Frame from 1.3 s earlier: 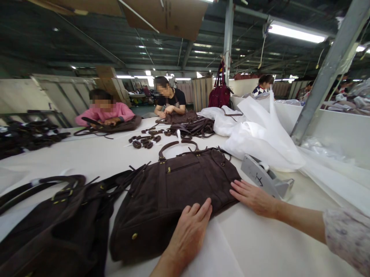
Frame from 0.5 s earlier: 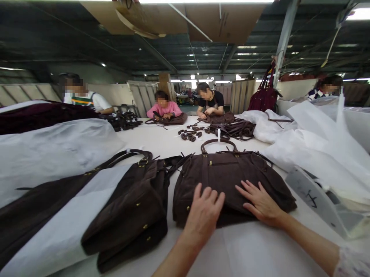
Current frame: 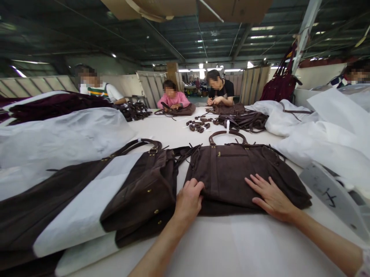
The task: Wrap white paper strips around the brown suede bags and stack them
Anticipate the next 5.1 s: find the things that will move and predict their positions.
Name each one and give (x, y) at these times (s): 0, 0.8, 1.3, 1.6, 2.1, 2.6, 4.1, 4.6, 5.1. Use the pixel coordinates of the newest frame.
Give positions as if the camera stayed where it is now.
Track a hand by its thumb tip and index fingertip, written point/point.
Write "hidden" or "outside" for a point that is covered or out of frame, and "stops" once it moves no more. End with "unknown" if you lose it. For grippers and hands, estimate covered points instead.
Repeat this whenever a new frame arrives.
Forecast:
brown suede handbag: (240, 175) (240, 177) (238, 179) (238, 178) (238, 181) (240, 177) (224, 171) stops
left hand: (198, 196)/(202, 195) (220, 205)/(231, 195) (222, 212)/(227, 205) (213, 222)/(224, 208) (193, 212)/(203, 196) (223, 185)/(218, 186) (250, 196)/(264, 190) (259, 210)/(274, 199) (257, 215)/(274, 202)
right hand: (253, 200)/(246, 181) (254, 205)/(247, 181) (254, 208)/(247, 182) (252, 208)/(245, 182) (253, 212)/(245, 185) (251, 212)/(243, 183) (287, 176)/(289, 171) (288, 173)/(291, 161) (275, 182)/(272, 167)

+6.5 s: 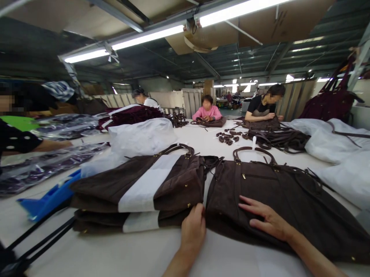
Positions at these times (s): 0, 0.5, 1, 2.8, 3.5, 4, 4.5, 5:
brown suede handbag: (269, 199) (272, 195) (268, 196) (261, 195) (261, 195) (261, 195) (264, 196) (266, 195)
white paper strip: (301, 246) (301, 246) hidden (242, 146) (262, 184) (262, 185) (266, 194) (269, 198)
left hand: (198, 219)/(204, 216) (220, 221)/(219, 224) (221, 227)/(217, 227) (250, 181)/(253, 178) (255, 190)/(260, 191) (254, 217)/(260, 218) (270, 232)/(266, 222) (265, 231)/(268, 223)
right hand: (251, 224)/(241, 207) (250, 224)/(239, 207) (247, 234)/(235, 214) (245, 140)/(244, 143) (273, 201)/(264, 199) (278, 211)/(273, 210) (288, 232)/(276, 223) (305, 262)/(290, 249)

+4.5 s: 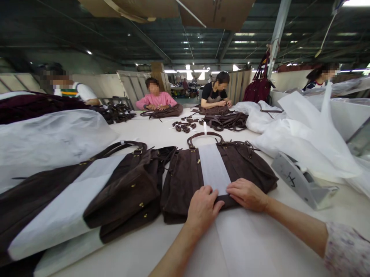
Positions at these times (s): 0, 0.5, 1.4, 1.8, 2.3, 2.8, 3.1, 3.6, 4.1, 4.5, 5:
brown suede handbag: (215, 175) (216, 174) (216, 180) (215, 182) (215, 184) (212, 176) stops
white paper strip: (215, 173) (217, 176) (215, 184) (215, 188) (216, 191) (215, 189) (215, 188) (214, 189) (212, 181) (211, 173) (213, 170)
left hand: (222, 203)/(219, 196) (218, 204)/(220, 196) (205, 217)/(211, 217) (203, 220)/(210, 215) (200, 221)/(207, 222) (203, 210)/(202, 203) (202, 208)/(200, 194) (204, 206)/(208, 197) (216, 202)/(220, 190) (211, 197)/(218, 187) unknown
right hand: (234, 197)/(226, 194) (245, 213)/(236, 208) (241, 217)/(235, 218) (241, 220)/(232, 217) (240, 219)/(230, 217) (235, 210)/(231, 207) (235, 212)/(227, 212) (236, 214)/(227, 213) (236, 212)/(231, 212) (256, 196)/(247, 190) unknown

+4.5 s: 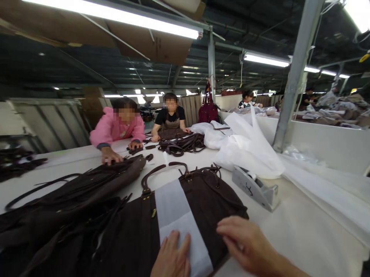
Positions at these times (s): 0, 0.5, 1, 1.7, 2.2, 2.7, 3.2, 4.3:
white paper strip: (178, 219) (180, 215) (181, 212) (177, 231) (177, 227) (178, 224) (177, 227) (180, 216)
piece of clear tape: hidden hidden (290, 192) (187, 223) (189, 222) (190, 217) (190, 215) (187, 216)

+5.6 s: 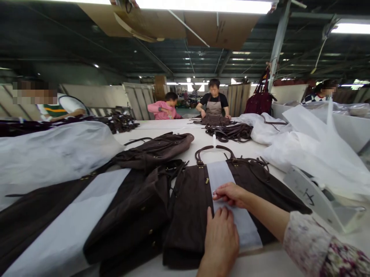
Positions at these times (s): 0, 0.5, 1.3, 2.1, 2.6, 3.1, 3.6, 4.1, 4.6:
brown suede handbag: (230, 200) (230, 200) (230, 200) (230, 200) (230, 200) (231, 178) (237, 182) (232, 181) (231, 183)
white paper strip: (230, 204) (230, 202) (228, 202) (225, 186) stops
piece of clear tape: (215, 198) (215, 197) (215, 195) (219, 187) stops
left hand: (235, 226)/(235, 215) (236, 227)/(236, 220) (235, 227)/(235, 221) (234, 224)/(235, 217) (259, 187)/(270, 178) (265, 174)/(267, 167) (276, 179)/(276, 177) (284, 183)/(279, 183) (294, 210)/(277, 186)
right hand: (214, 193)/(215, 195) (214, 192)/(214, 195) (215, 198)/(217, 185) (250, 216)/(240, 200) (297, 183)/(287, 182) (269, 192)/(266, 191) (291, 195)/(289, 199) (299, 209)/(291, 204) (287, 185)/(279, 181)

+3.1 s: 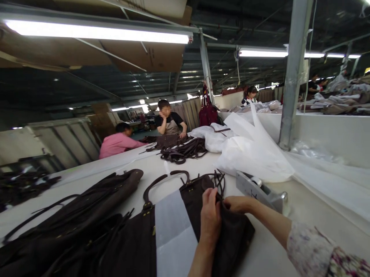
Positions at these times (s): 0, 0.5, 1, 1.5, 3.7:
brown suede handbag: (176, 231) (179, 237) (174, 237) (175, 240) outside
left hand: (216, 203)/(217, 193) (225, 205)/(227, 200) (233, 206)/(233, 204) (250, 231)/(234, 206) unknown
right hand: (226, 219)/(224, 219) (241, 217)/(241, 223) (253, 230)/(245, 227) (236, 207)/(232, 202) outside

